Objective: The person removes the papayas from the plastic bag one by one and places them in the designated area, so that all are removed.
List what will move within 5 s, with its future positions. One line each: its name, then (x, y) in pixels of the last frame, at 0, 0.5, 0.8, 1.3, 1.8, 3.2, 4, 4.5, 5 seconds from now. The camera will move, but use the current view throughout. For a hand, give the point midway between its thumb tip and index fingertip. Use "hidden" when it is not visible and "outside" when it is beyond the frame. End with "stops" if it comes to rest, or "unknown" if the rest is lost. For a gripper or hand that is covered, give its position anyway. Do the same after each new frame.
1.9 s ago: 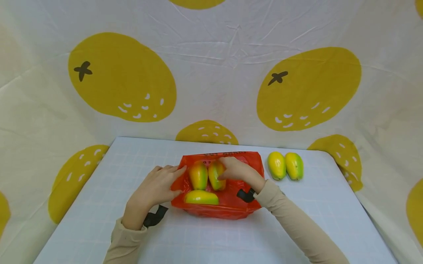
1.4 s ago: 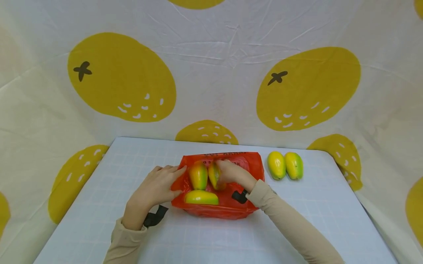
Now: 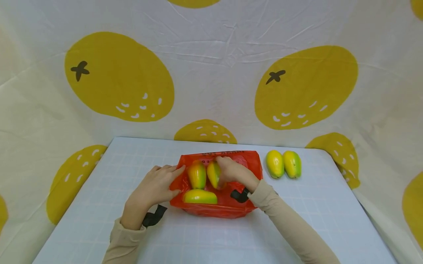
yellow-green papaya: (215, 175) (216, 175) (217, 174) (225, 174) (236, 174) (289, 170) (313, 162) (317, 158) (313, 160)
right hand: (214, 174) (214, 175) (216, 176) (225, 176) (236, 176) (291, 173) (316, 164) (320, 160) (315, 162)

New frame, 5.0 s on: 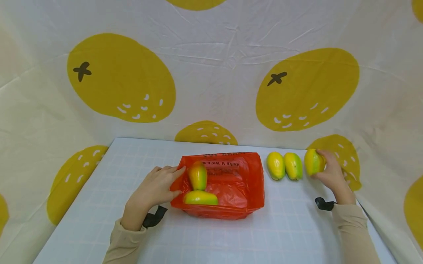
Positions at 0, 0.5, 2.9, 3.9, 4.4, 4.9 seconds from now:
right hand: (316, 163) (312, 167) (302, 161) (270, 158) (251, 158) (233, 161)

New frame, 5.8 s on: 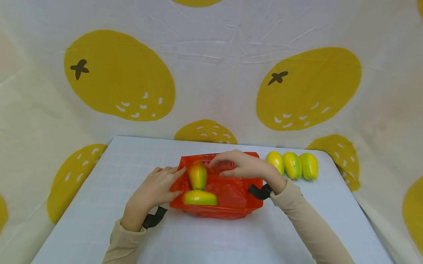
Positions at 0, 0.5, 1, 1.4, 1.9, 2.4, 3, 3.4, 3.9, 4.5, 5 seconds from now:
yellow-green papaya: (200, 199) (200, 199) (200, 199) (200, 199) (198, 199) (198, 200) (198, 200) (198, 200) (199, 198) (202, 195) (205, 191)
right hand: (213, 173) (210, 183) (203, 193) (198, 202) (197, 204) (195, 204) (194, 204) (194, 204) (194, 203) (199, 198) (203, 192)

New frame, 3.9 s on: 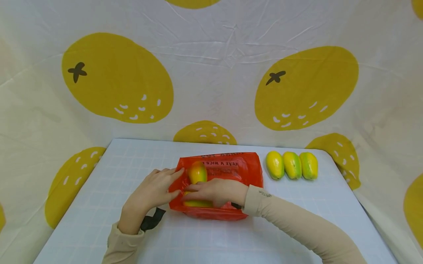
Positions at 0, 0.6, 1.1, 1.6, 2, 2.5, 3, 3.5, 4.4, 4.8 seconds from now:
yellow-green papaya: (198, 199) (201, 196) (204, 192) (213, 186) (221, 185) (239, 189) (268, 191) (285, 191) (289, 197) (289, 198)
right hand: (194, 205) (198, 199) (203, 193) (211, 190) (221, 188) (242, 191) (277, 193) (293, 193) (296, 197) (295, 198)

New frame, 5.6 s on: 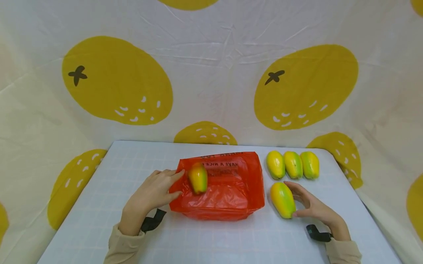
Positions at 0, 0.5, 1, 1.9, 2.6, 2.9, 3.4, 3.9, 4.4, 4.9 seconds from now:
right hand: (289, 198) (284, 198) (288, 195) (291, 192) (292, 192) (292, 191) (296, 190) (300, 186) (297, 182) (286, 178)

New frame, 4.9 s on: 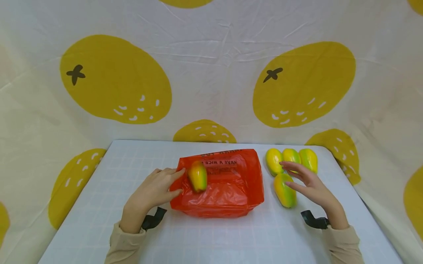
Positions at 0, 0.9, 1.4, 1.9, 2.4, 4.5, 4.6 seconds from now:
right hand: (285, 175) (265, 167) (243, 163) (223, 164) (210, 172) (193, 180) (194, 180)

